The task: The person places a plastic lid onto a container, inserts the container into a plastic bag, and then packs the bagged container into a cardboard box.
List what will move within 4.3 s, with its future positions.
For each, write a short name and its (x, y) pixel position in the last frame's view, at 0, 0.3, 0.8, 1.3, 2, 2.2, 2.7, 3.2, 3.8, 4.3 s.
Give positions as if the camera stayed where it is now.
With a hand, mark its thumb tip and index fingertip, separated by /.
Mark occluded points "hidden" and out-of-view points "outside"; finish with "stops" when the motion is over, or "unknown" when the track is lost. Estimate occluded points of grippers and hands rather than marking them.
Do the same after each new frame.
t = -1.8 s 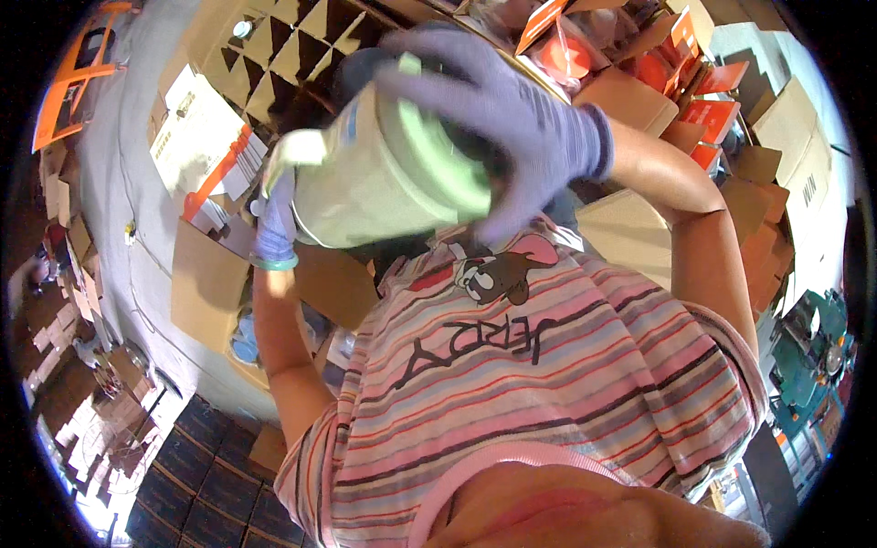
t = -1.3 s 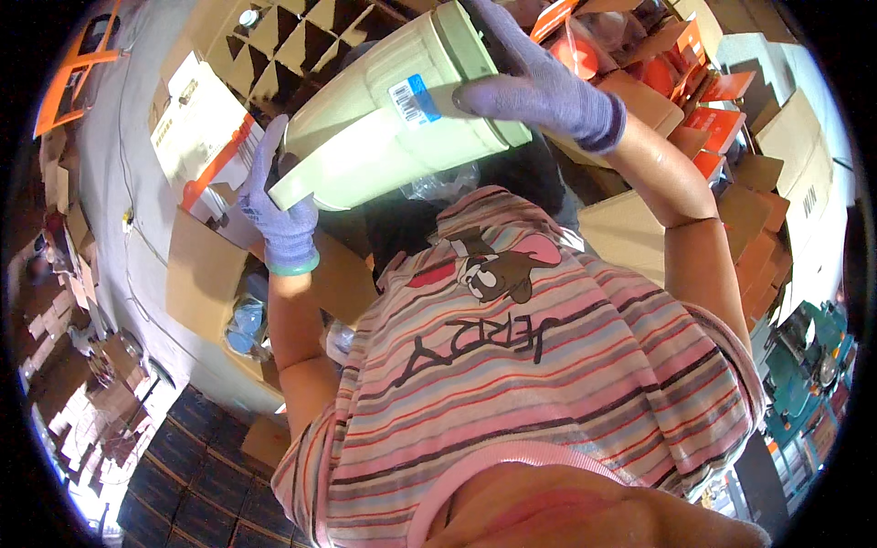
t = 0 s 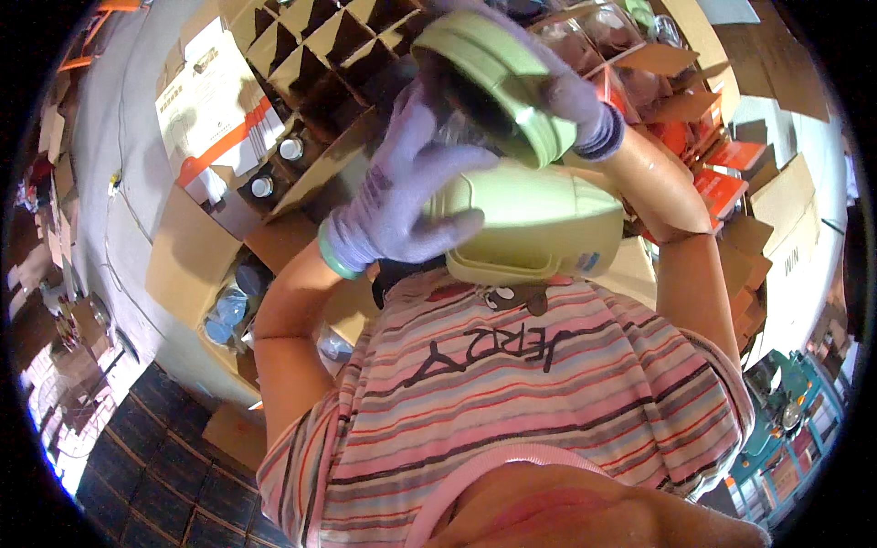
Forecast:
pale green thermos shell with handle: (528, 222) (513, 204) (513, 204) (513, 204) (498, 219) (468, 218) (467, 216) (464, 217) (405, 209) (389, 200)
round green plastic base lid: (493, 85) (450, 89) (451, 87) (447, 93) (470, 96) (478, 98) stops
silver glass thermos liner: hidden hidden hidden outside (529, 111) (681, 135) (578, 199) (509, 195) (447, 194) (425, 173)
left hand: (475, 223)/(486, 165) (346, 55)/(356, 54) (301, 6)/(279, 0) (212, 23)/(211, 26) (391, 236)/(408, 165) (375, 263)/(369, 191) (381, 269)/(358, 195) (381, 271)/(334, 188) (338, 264)/(325, 236) (309, 258)/(330, 236)
right hand: (521, 97)/(438, 5) (461, 125)/(425, 37) (462, 120)/(424, 53) (458, 125)/(427, 59) (661, 116)/(650, 66) (750, 180)/(730, 150) (564, 230)/(572, 161) (558, 246)/(557, 173) (524, 136)/(502, 105) (502, 152)/(437, 41)

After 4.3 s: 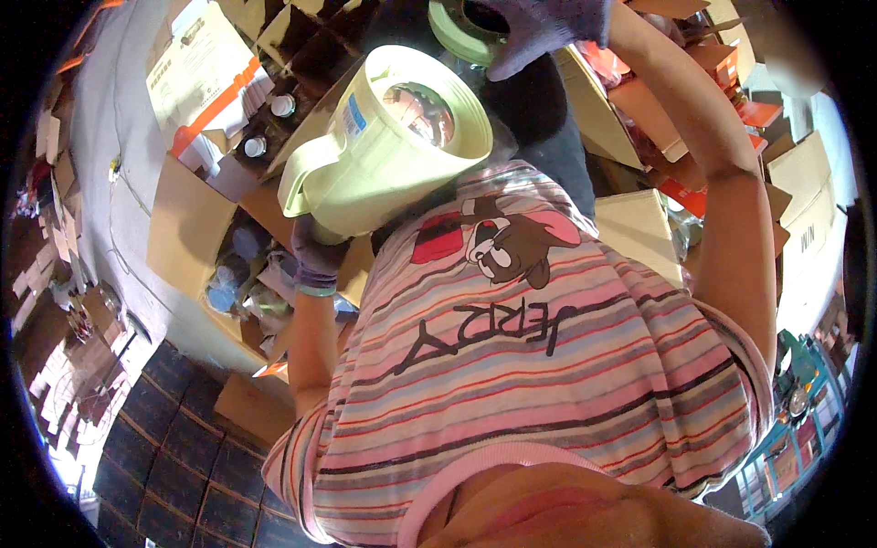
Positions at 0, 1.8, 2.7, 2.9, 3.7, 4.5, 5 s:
pale green thermos shell with handle: (384, 148) (420, 145) (387, 97) (378, 96) (392, 105) (403, 121) (403, 71)
round green plastic base lid: (466, 27) (522, 116) (461, 38) (462, 33) (560, 46) (549, 73) (560, 46)
left hand: (300, 212)/(323, 189) (337, 212)/(322, 189) (313, 157)/(311, 135) (325, 168)/(318, 147) (249, 169)/(219, 139) (304, 226)/(191, 157) (147, 198)/(193, 115)
right hand: (495, 81)/outside (515, 50)/outside (429, 4)/outside (449, 10)/outside (577, 69)/(523, 32) (555, 37)/(483, 19) (538, 45)/outside

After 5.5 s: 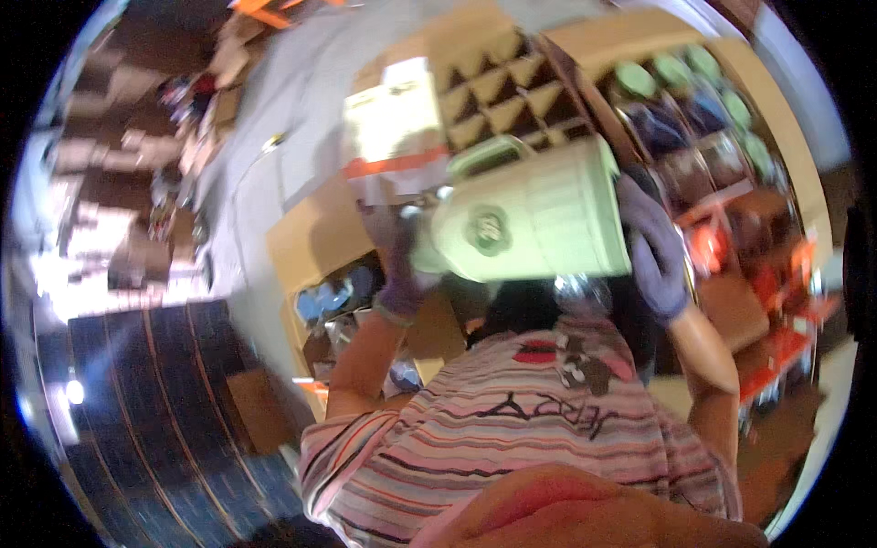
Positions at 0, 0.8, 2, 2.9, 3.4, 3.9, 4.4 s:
pale green thermos shell with handle: (528, 219) (519, 252) (473, 206) (552, 243) (572, 261) stops
round green plastic base lid: (612, 205) (622, 226) (529, 130) (635, 235) hidden hidden hidden
clear plastic bag: (582, 293) (582, 293) (589, 246) (564, 297) (548, 263) (575, 256) (576, 261)
left hand: (438, 237)/(446, 217) (415, 260)/(431, 241) (446, 276)/(397, 244) (482, 260)/(465, 228) (554, 292)/(548, 233) (449, 144)/(404, 135) (408, 192)/(401, 173)
right hand: (634, 239)/(620, 207) (622, 231)/(618, 220) (564, 268)/(577, 260) (578, 294)/(567, 286) (548, 320)/(537, 314) (634, 270)/(612, 253) (637, 192)/(620, 182)

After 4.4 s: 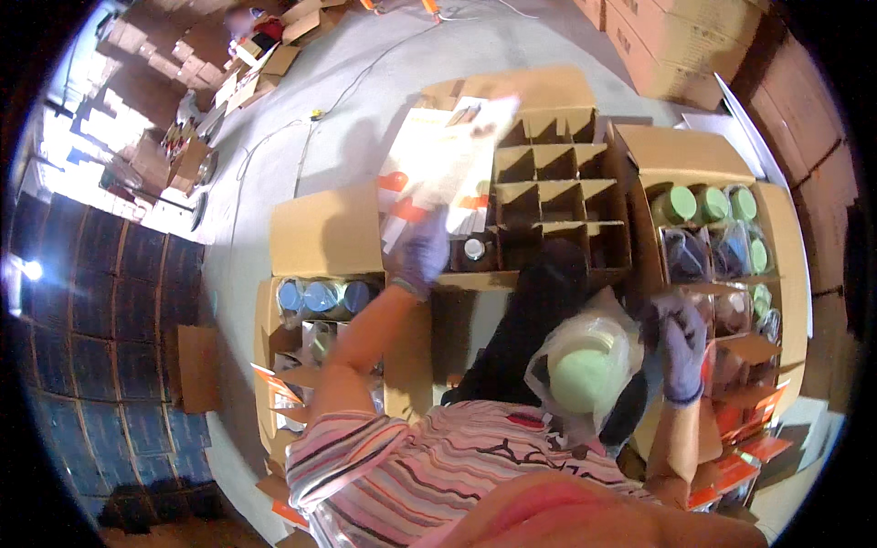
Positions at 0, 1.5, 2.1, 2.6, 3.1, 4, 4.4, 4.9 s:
white and orange cardboard product box: (452, 162) (592, 176) (607, 201) (624, 209) (592, 155) (602, 182) (606, 190) (615, 194)
left hand: (441, 228)/(443, 207) (471, 57)/(472, 41) (561, 70)/(547, 70) (608, 179)/(588, 118) (557, 95)/(521, 66) (592, 156)/(565, 110) (620, 191)/(608, 161) (614, 223)/(604, 169)
right hand: (666, 320)/(654, 304) (636, 195)/(636, 180) (620, 151)/(611, 168) (606, 97)/(611, 108) (651, 68)/(656, 71) (614, 106)/(617, 104) (626, 118)/(633, 113) (647, 143)/(631, 130)

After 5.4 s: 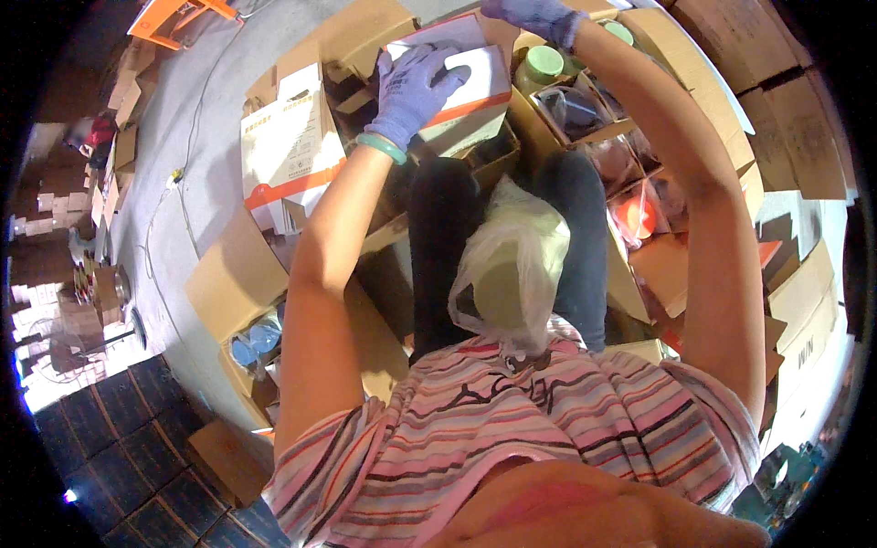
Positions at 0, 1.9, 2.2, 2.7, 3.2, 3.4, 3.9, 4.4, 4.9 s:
pale green thermos shell with handle: (515, 267) (515, 267) (515, 267) (515, 267) (517, 275) (507, 284) (366, 82) (352, 64) (348, 86)
clear plastic bag: (511, 263) (511, 263) (511, 263) (511, 263) (514, 269) (504, 284) (370, 94) (355, 72) (336, 93)
white and orange cardboard product box: (449, 85) (367, 68) (363, 104) (352, 89) (398, 122) (388, 117) (382, 190) (405, 138) (400, 131)
left hand: (470, 82)/(449, 50) (345, 107)/(297, 77) (316, 72)/(287, 62) (419, 135)/(369, 82) (399, 129)/(396, 89) (389, 131)/(387, 95) (399, 127)/(404, 92) (415, 134)/(400, 119) (408, 129)/(399, 113)
right hand: (473, 12)/outside (437, 61)/(448, 8) (435, 104)/(415, 56) (406, 137)/(388, 101) (577, 271)/(561, 215) (549, 248)/(535, 222) outside (386, 53)/(398, 23) (385, 98)/(353, 87)

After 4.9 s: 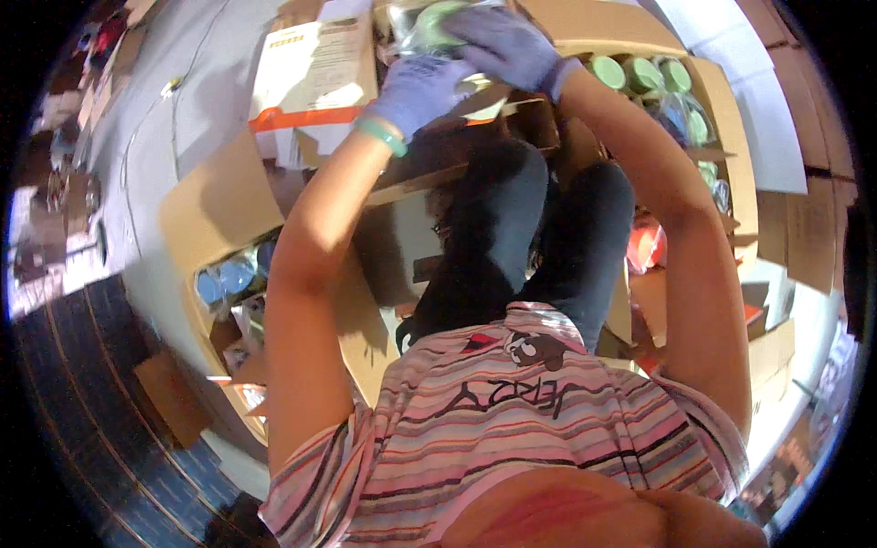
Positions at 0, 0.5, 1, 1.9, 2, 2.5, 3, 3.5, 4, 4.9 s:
pale green thermos shell with handle: (436, 27) (397, 7) (138, 364) (190, 342) (188, 362) (200, 353) (213, 344) (226, 336) stops
clear plastic bag: (418, 30) (404, 4) (138, 368) (189, 346) (187, 364) (200, 355) (212, 346) (226, 336) stops
white and orange cardboard product box: (459, 93) (400, 103) (167, 336) (210, 339) (208, 352) (236, 336) (231, 350) stops
thermos with blue cap: (208, 289) (208, 289) (208, 289) (208, 289) (208, 289) (208, 289) (208, 289) (211, 278) (176, 313) (478, 298)
clear plastic wrapping bag: hidden hidden hidden hidden hidden hidden hidden (213, 274) (177, 312) (534, 270)
left hand: (467, 94)/(460, 73) (374, 74)/(388, 44) (164, 320)/(153, 327) (215, 313)/(209, 312) (213, 336)/(206, 335) (226, 298)/(219, 305) (222, 307)/(219, 313) (224, 276)/(213, 282) (135, 318)/(136, 314) (398, 357)/(381, 280)
right hand: (464, 55)/(436, 31) (523, 58)/(531, 12) (550, 105)/(556, 67) (538, 119)/(540, 92) (527, 119)/(529, 92) (542, 131)/(537, 108) (519, 128)/(513, 106) (517, 129)/(517, 110) (286, 363)/(250, 345) (485, 270)/(519, 228)

